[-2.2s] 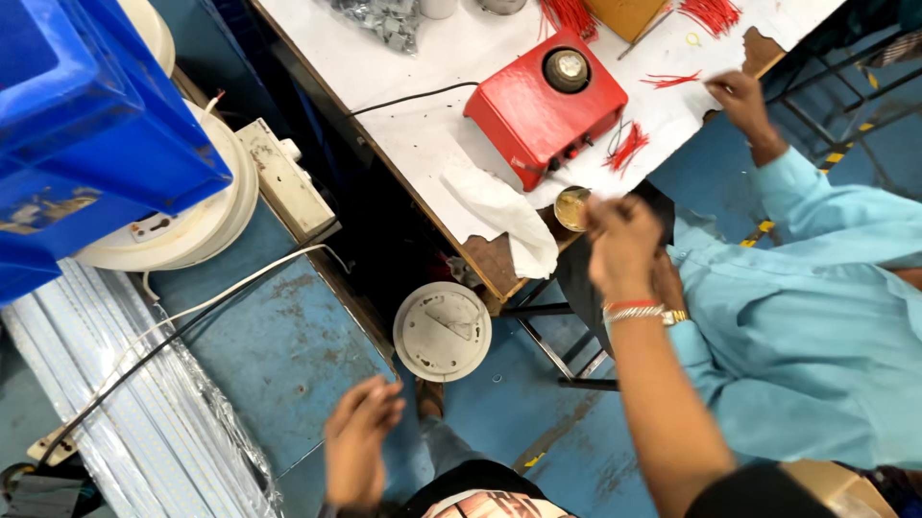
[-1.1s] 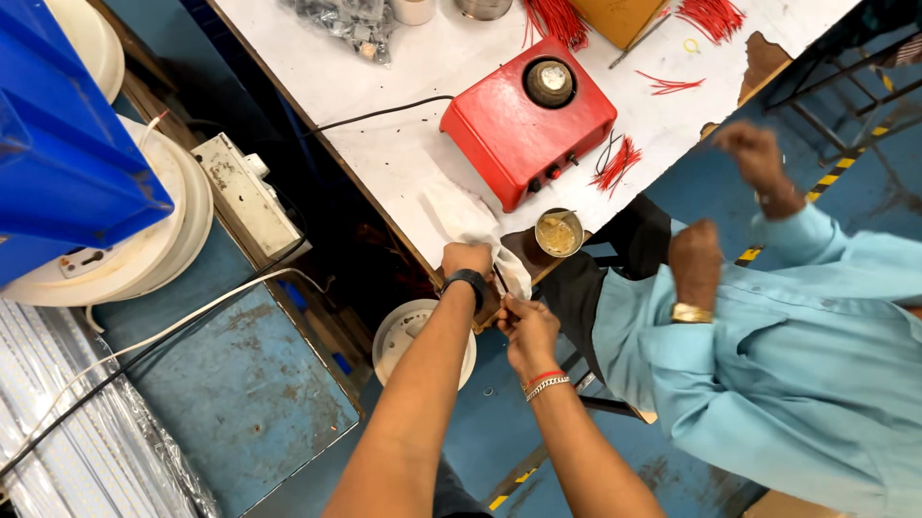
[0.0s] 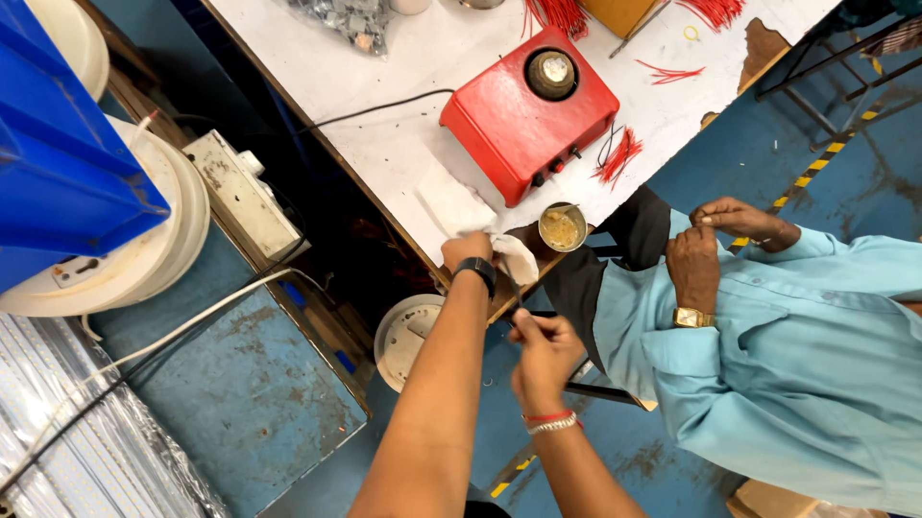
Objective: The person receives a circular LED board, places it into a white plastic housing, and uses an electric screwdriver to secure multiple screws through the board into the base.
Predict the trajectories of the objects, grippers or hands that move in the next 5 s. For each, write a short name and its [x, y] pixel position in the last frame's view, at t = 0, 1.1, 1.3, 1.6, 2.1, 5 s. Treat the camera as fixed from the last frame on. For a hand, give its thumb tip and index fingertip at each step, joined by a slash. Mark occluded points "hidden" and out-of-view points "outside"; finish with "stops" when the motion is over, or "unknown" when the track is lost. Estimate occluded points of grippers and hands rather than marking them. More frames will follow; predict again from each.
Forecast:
short black cable: [516, 302] outside outside outside outside hidden
white cloth rag: [473, 223] [534, 410] [534, 410] [534, 410] hidden hidden
left hand: [480, 234]/[477, 242] outside outside outside outside unknown
right hand: [522, 312]/[528, 321] outside outside outside outside outside

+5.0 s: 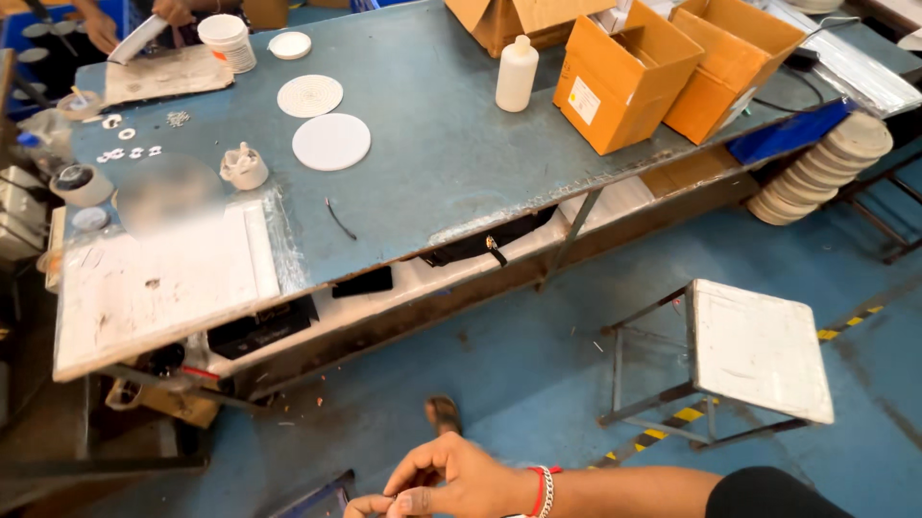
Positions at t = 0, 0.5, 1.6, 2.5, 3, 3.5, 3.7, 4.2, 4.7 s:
short black cable: hidden hidden [189, 246] [182, 241] [212, 223] [219, 211] stops
right hand: [402, 503]/[394, 498] [310, 331]/[312, 337] [187, 242]/[187, 247] [178, 238]/[183, 240] [211, 218]/[212, 221] [218, 206]/[219, 209] [214, 200]/[216, 206] [215, 199]/[216, 206] [221, 199]/[223, 206]

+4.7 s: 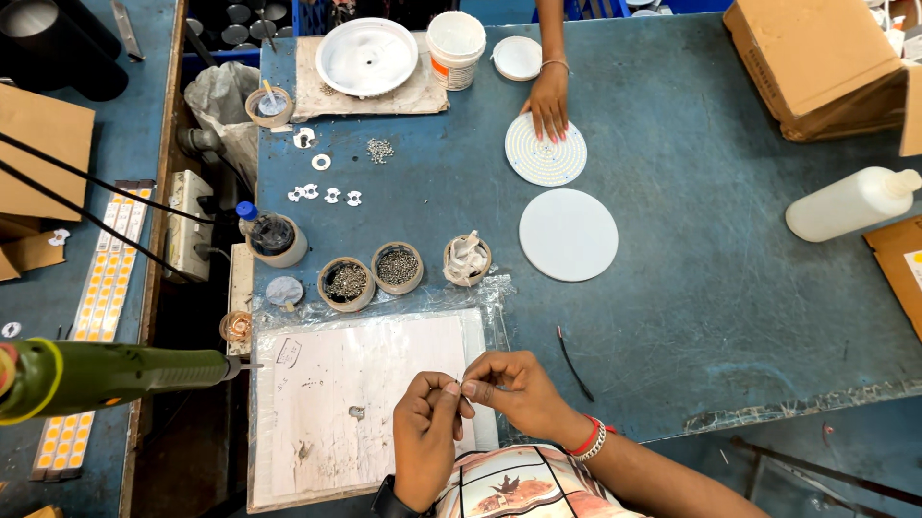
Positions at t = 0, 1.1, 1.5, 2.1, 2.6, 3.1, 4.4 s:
short black cable: [461, 388] [463, 388] [466, 393] [466, 392] [463, 381] [461, 368] [389, 442]
left hand: [452, 386]/[459, 393] [455, 387]/[461, 395] [459, 389]/[465, 397] [457, 386]/[462, 392] [452, 378]/[455, 382] [453, 371]/[452, 371] [415, 423]/[416, 420]
right hand: [469, 387]/[465, 390] [478, 381]/[469, 386] [475, 389]/[468, 392] [475, 391]/[468, 390] [475, 384]/[468, 384] [477, 370]/[468, 365] [465, 350]/[465, 341]

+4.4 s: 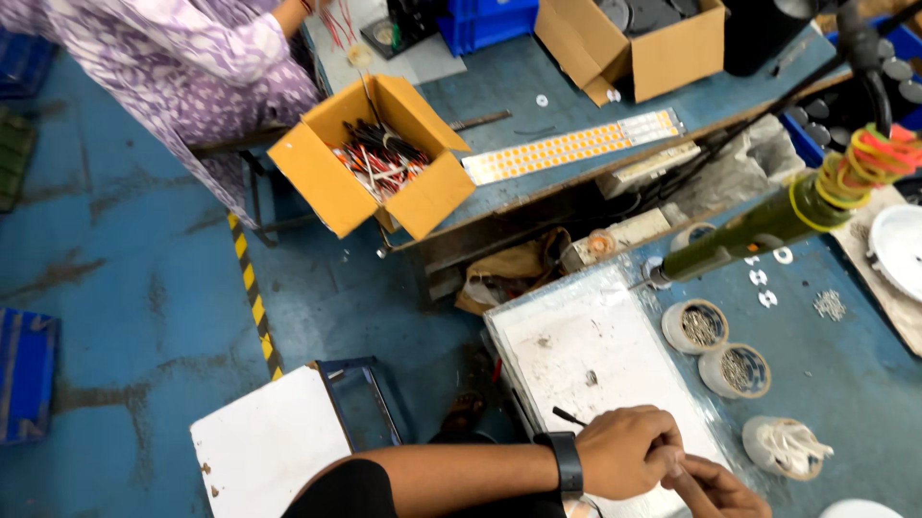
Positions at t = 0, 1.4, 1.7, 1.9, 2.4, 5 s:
short black cable: [576, 420] [655, 452] [647, 457] [640, 452] [638, 475] hidden
left hand: [676, 459]/[669, 457] [651, 443]/[653, 441] [644, 453]/[639, 447] [642, 445]/[635, 443] [601, 375]/[600, 385] unknown

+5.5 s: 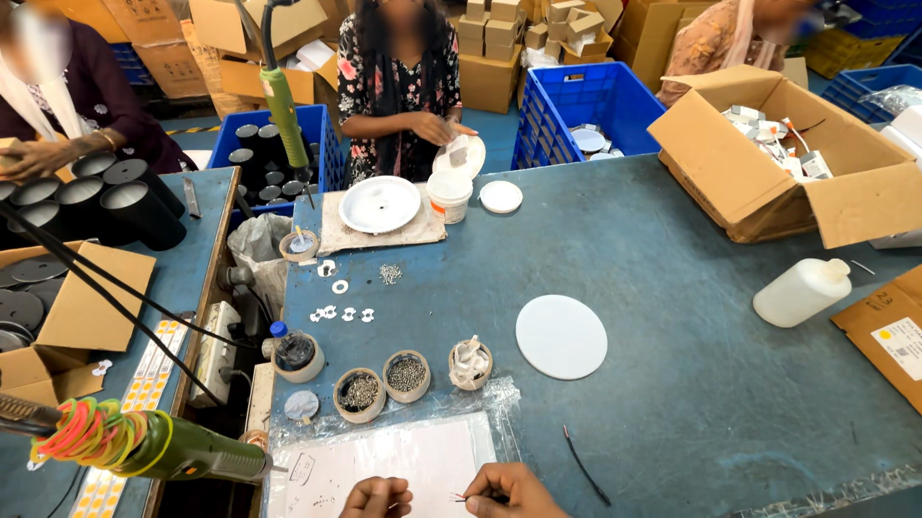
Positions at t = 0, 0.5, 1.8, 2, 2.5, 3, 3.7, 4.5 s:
short black cable: [473, 498] [463, 514] outside stops
left hand: [383, 479]/[392, 484] [449, 503]/[445, 509] outside stops
right hand: [470, 504]/[473, 504] [465, 516]/[467, 516] outside stops

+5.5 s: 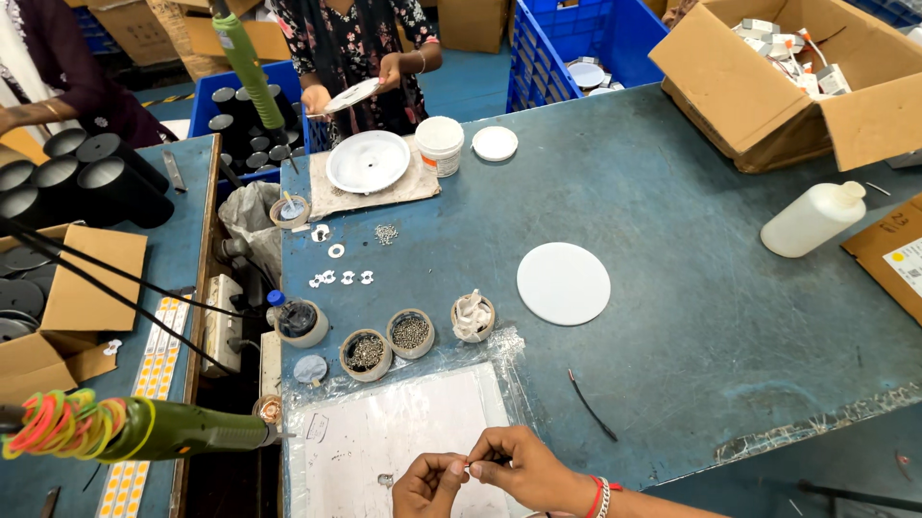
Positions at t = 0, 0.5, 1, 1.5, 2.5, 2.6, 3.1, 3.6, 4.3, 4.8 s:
short black cable: [468, 469] [468, 459] [469, 461] [535, 382] [551, 387] stops
round white plastic housing: [367, 163] [367, 163] [367, 163] [367, 163] [367, 163] [367, 163] [403, 153] [454, 198] [431, 401] [451, 411]
circular LED board: [351, 95] [351, 95] [351, 95] [351, 95] [351, 95] [351, 95] [388, 135] [426, 165] [371, 410] [360, 457]
left hand: [457, 463]/[458, 463] [457, 456]/[460, 456] [457, 456]/[460, 457] [452, 454]/[452, 453] [435, 428]/[435, 430] [432, 426]/[433, 428] [428, 426]/[428, 427] [383, 348]/[391, 343] [396, 433]/[377, 430] [434, 467]/[375, 427]
right hand: [471, 469]/[475, 472] [469, 464]/[471, 464] [468, 465]/[472, 466] [525, 384]/[527, 383] [453, 243]/[451, 249] [445, 236]/[443, 243] [445, 174]/[448, 187] [485, 197]/[486, 201] [439, 355]/[441, 344] [455, 354]/[463, 356]

